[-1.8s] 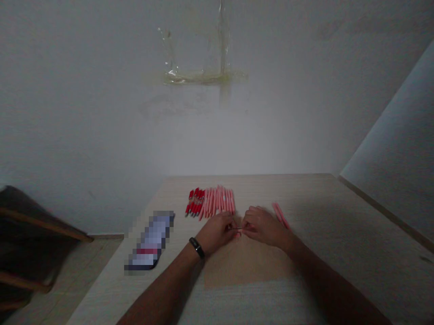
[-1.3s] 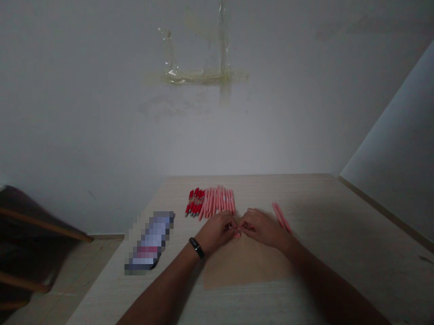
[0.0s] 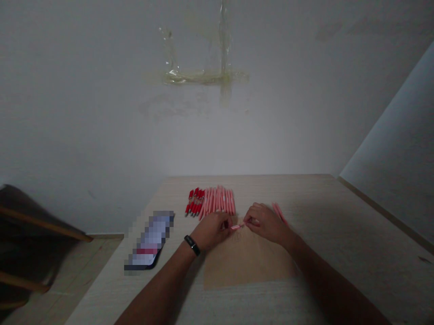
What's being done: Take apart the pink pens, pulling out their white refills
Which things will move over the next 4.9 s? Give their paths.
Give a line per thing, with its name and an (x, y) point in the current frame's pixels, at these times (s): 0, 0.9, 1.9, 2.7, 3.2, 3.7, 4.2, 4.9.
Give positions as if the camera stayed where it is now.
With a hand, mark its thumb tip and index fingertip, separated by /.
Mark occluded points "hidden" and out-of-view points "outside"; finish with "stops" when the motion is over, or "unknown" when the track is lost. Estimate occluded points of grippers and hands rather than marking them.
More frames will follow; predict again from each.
pink pen front barrel: hidden hidden (255, 227) (259, 218) (260, 228) (260, 230) (260, 234) (260, 234)
pink pen rear barrel: (235, 227) (235, 223) (235, 240) stops
right hand: (247, 224)/(248, 224) (247, 226)/(242, 223) (255, 229)/(260, 224) (259, 224)/(259, 223) (259, 236)/(260, 231) (258, 238)/(258, 233) (260, 239)/(258, 234) (260, 240)/(257, 239)

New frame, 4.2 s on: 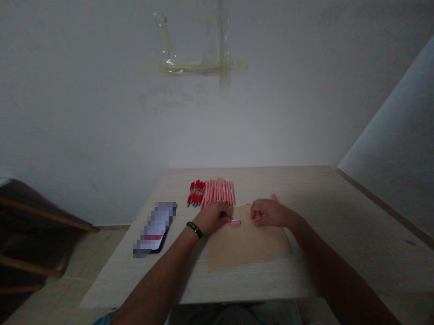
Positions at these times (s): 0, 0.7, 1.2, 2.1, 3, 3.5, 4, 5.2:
pink pen front barrel: (258, 219) (258, 219) (257, 230) (257, 230) (257, 232) (257, 232) (259, 223) (253, 211)
right hand: (257, 224)/(255, 220) (257, 225)/(255, 224) (252, 216)/(251, 216) (250, 217)/(246, 213) (245, 219)/(240, 214) (256, 230)/(259, 222) (257, 226)/(259, 221) (252, 213)/(251, 210)

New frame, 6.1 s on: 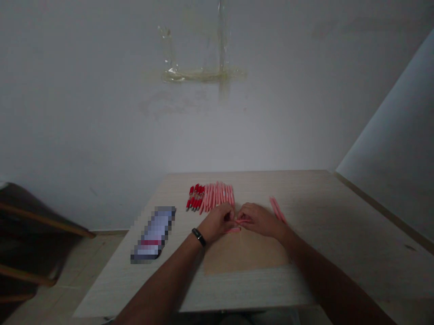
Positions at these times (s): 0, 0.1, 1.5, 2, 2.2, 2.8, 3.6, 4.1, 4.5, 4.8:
pink pen front barrel: (241, 221) (241, 221) (255, 212) (255, 211) (253, 213) (248, 215) stops
pink pen rear barrel: (233, 230) (233, 230) (230, 217) stops
white pen refill: (235, 221) (235, 221) (241, 213) (242, 212) (241, 213) hidden hidden hidden hidden hidden
left hand: (237, 224)/(231, 221) (237, 224)/(231, 220) (233, 218)/(227, 219) stops
right hand: (240, 224)/(240, 222) (240, 224)/(240, 222) (254, 213)/(253, 212) (254, 213)/(253, 212) (252, 215)/(251, 213) (247, 218)/(246, 216) (248, 221)/(248, 215) (247, 219)/(248, 215) stops

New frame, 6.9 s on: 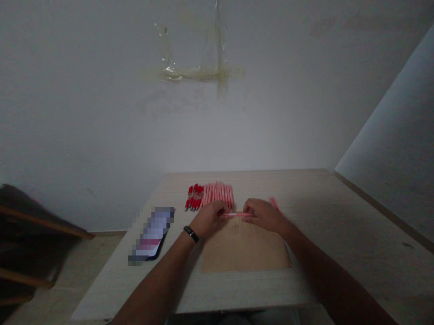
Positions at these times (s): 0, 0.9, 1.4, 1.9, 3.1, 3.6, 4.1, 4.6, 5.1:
pink pen front barrel: (244, 214) (243, 215) (242, 214) (240, 229) (235, 240) (235, 244) (237, 228) (243, 217) (242, 221)
pink pen rear barrel: (230, 215) (229, 215) (226, 212) (229, 211) (235, 217) (236, 219) (233, 212) (255, 208) (253, 213)
left hand: (229, 217)/(227, 216) (229, 217)/(227, 216) (228, 214)/(226, 214) (233, 210)/(230, 214) (238, 217)/(237, 219) (239, 217)/(238, 218) (234, 207)/(232, 209) (227, 217)/(228, 218) (223, 223)/(231, 220)
right hand: (244, 218)/(246, 214) (244, 218)/(248, 218) (246, 217)/(250, 217) (243, 218)/(242, 216) (237, 225)/(236, 209) (237, 223)/(237, 209) (236, 224)/(237, 226) (240, 222)/(242, 219) (241, 224)/(242, 223)

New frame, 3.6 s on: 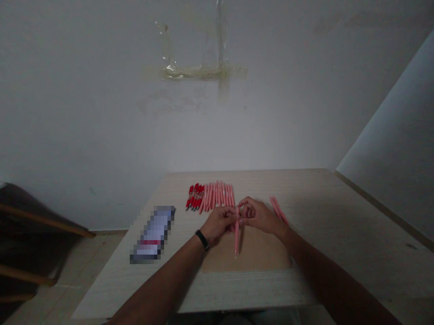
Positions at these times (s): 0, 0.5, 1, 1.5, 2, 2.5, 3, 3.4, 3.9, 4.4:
pink pen front barrel: (237, 244) (239, 228) (245, 217) (244, 221) (243, 223) (246, 223) (248, 220) (242, 217) (244, 216) (242, 226)
pink pen rear barrel: (237, 218) (234, 212) (257, 208) (255, 213) (254, 214) (257, 212) (258, 209) (258, 207) (254, 203) (242, 203)
left hand: (241, 217)/(240, 218) (237, 206)/(234, 209) (229, 217)/(229, 217) (225, 222)/(232, 220) (226, 221)/(233, 220) (226, 223)/(233, 220) (226, 223)/(233, 221) (235, 217)/(235, 222) (241, 224)/(241, 222) (246, 225)/(245, 226)
right hand: (239, 223)/(238, 209) (238, 224)/(238, 226) (242, 222)/(244, 219) (243, 224)/(243, 223) (243, 225)/(244, 224) (247, 224)/(248, 223) (248, 223)/(250, 222) (243, 219)/(244, 217) (251, 199)/(254, 191) (246, 207)/(242, 195)

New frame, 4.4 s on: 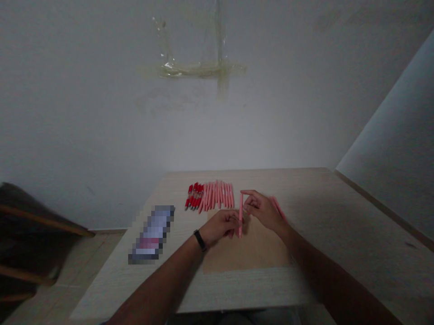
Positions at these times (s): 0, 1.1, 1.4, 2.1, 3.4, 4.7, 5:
pink pen front barrel: (241, 226) (243, 232) (243, 231) (250, 227) (287, 217) stops
pink pen rear barrel: (241, 202) (239, 211) (240, 209) (244, 206) (280, 203) stops
left hand: (245, 225)/(244, 226) (246, 230)/(245, 231) (246, 228)/(246, 230) (245, 223)/(245, 229) (237, 217)/(234, 216) stops
right hand: (245, 206)/(241, 194) (241, 214)/(238, 201) (242, 213)/(238, 198) (245, 208)/(242, 194) (284, 203)/(278, 195) (283, 201)/(277, 196) (275, 197)/(271, 192)

